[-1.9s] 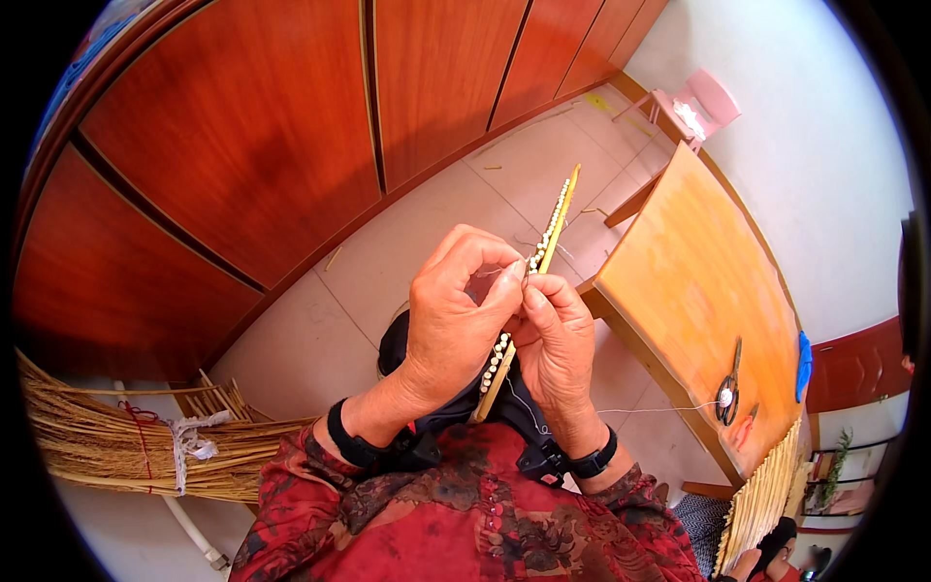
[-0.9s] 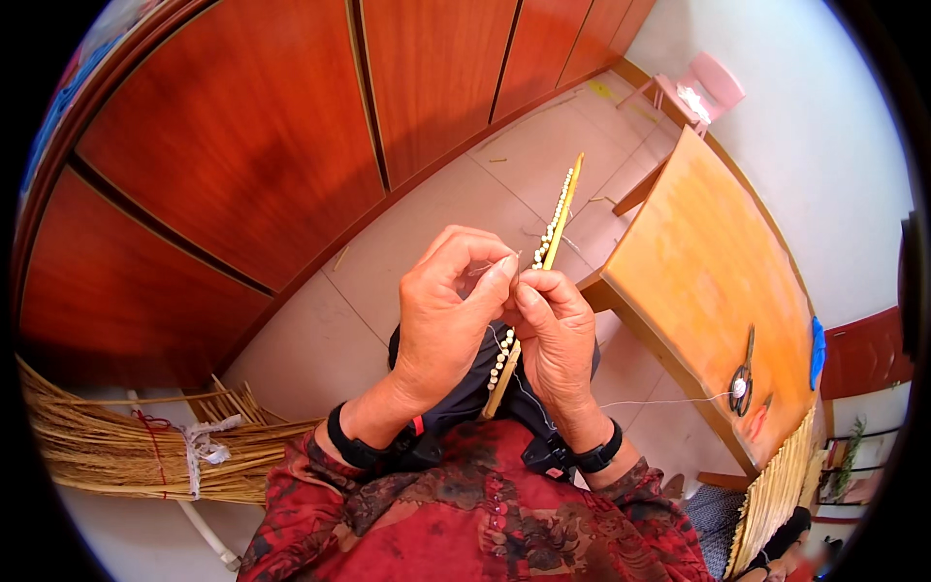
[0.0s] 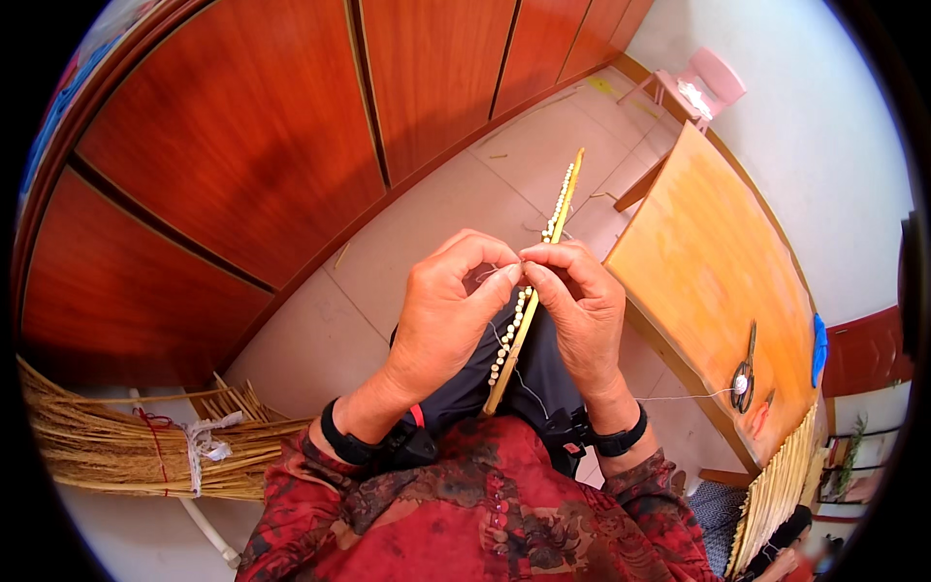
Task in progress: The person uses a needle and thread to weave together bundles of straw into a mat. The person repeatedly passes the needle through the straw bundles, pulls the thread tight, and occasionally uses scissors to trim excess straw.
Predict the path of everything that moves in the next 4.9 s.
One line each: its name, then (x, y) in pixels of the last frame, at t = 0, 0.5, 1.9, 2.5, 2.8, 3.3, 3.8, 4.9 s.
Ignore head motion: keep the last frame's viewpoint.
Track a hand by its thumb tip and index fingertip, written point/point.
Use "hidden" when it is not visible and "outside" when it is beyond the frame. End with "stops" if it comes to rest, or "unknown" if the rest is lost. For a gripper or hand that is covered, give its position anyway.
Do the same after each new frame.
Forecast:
metal sewing needle: hidden hidden (547, 252) (560, 253) (598, 278) (646, 311) hidden (697, 365)
white thread: (516, 265) (520, 269) (534, 284) (637, 313) (678, 343) (752, 372) (715, 342) (686, 381)
left hand: (512, 270)/(515, 270) (519, 275)/(517, 275) (533, 259)/(540, 264) (544, 260)/(549, 267) (575, 291)/(573, 301) (636, 311)/(631, 324) (541, 256)/(539, 262) (685, 373)/(699, 347)
right hand: (531, 273)/(528, 256) (533, 272)/(536, 263) (537, 299)/(536, 285) (715, 331)/(720, 325) (772, 367)/(774, 366) (828, 402)/(828, 401) (796, 407)/(799, 404) (706, 375)/(709, 368)

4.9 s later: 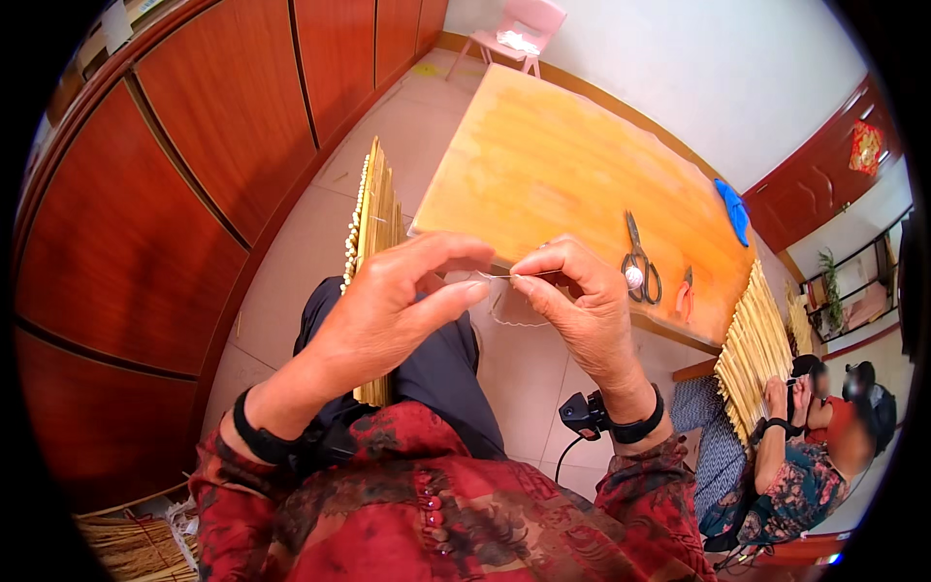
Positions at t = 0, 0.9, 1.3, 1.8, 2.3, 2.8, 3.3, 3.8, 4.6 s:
metal sewing needle: (502, 276) (519, 248) (493, 232) (496, 212) (495, 226) (473, 219) (546, 162) (625, 105) (384, 192)
white thread: (498, 298) (481, 269) (461, 251) (462, 246) (462, 254) (461, 227) (538, 14) (541, 128) (403, 180)
left hand: (476, 290)/(486, 258) (466, 273)/(464, 264) (450, 253)/(444, 253) (457, 245)/(454, 251) (455, 245)/(457, 258) (451, 227)/(459, 227) outside/(528, 13) (495, 121)/(494, 140) (339, 153)/(358, 175)
right hand: (521, 282)/(521, 274) (508, 258)/(496, 252) (507, 230)/(486, 226) (490, 225)/(483, 228) (513, 233)/(497, 230) (504, 197)/(483, 208) outside (602, 120)/(579, 128) (457, 165)/(445, 138)

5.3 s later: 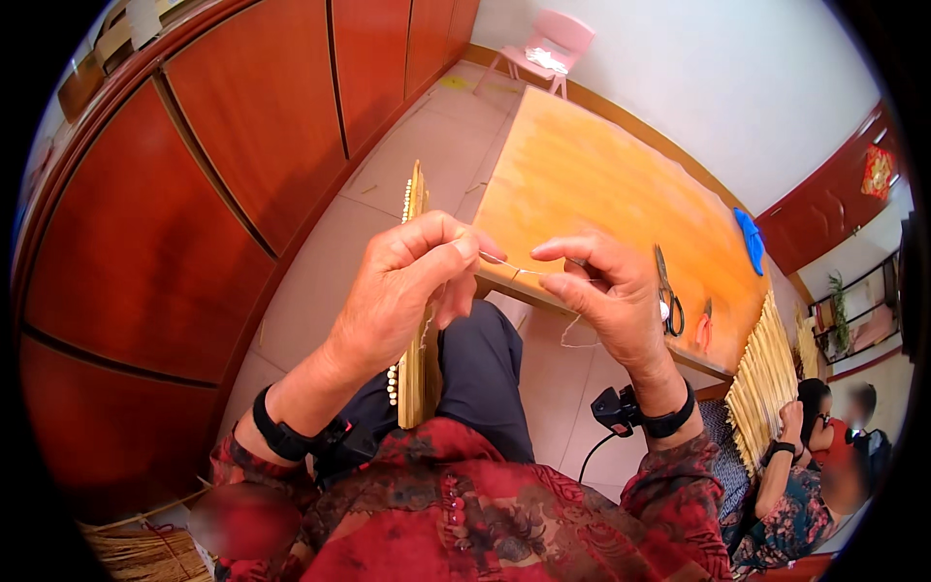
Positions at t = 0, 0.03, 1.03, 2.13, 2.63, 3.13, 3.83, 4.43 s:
white thread: (519, 269) (523, 272) (560, 302) (577, 304) (558, 325) (573, 307) stops
left hand: (465, 238)/(481, 259) (471, 238)/(485, 261) (556, 302)/(559, 292) (572, 308)/(567, 311) (548, 312)/(550, 315) (565, 305)/(565, 308) (549, 306)/(552, 317) (555, 311)/(557, 314)
right hand: (549, 277)/(542, 261) (551, 282)/(544, 266) (577, 300)/(570, 301) (585, 305)/(581, 302) (581, 312)/(578, 314) (596, 304)/(588, 306) stops

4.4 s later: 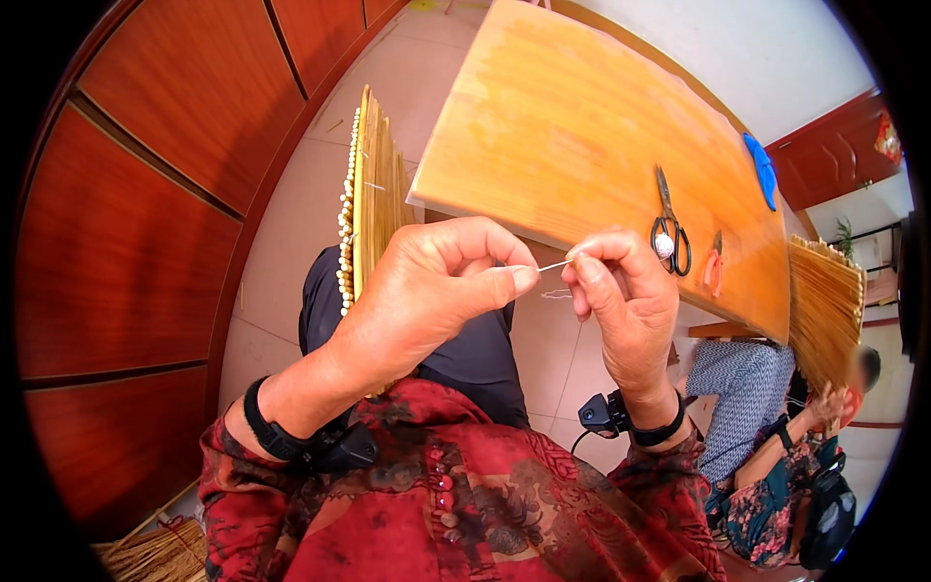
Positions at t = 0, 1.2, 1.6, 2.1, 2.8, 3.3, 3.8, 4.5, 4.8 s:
metal sewing needle: hidden hidden hidden (423, 241) (411, 204) (438, 227) (466, 217) (487, 232) (499, 229)
white thread: (551, 266) (491, 256) (473, 241) (472, 245) (468, 250) (443, 296) (443, 273) (432, 242) (440, 246)
left hand: (525, 270)/(530, 271) (461, 263)/(479, 263) (438, 253)/(457, 252) (431, 272)/(450, 223) (426, 244)/(437, 190) (433, 270)/(442, 186) (412, 256)/(417, 201) (373, 248)/(406, 252) (391, 262)/(417, 262)
right hand: (584, 263)/(576, 253) (511, 243)/(502, 238) (514, 239)/(505, 232) (537, 239)/(530, 235) (522, 259)/(515, 255) (507, 237)/(478, 242) (460, 225)/(445, 244) (514, 211)/(487, 238) (528, 204)/(498, 228)

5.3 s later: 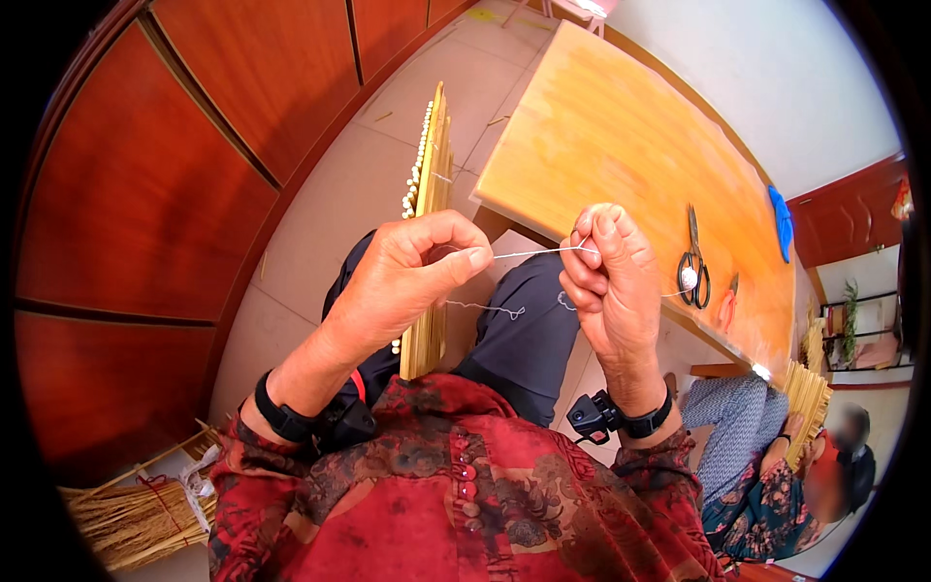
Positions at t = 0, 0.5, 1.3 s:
metal sewing needle: (585, 237) (588, 198) (647, 198)
white thread: (529, 253) (549, 249) (474, 264)
left hand: (485, 257)/(483, 265) (531, 254)/(546, 229) (335, 291)/(334, 294)
right hand: (611, 213)/(588, 228) (573, 215)/(552, 232) (634, 208)/(612, 230)

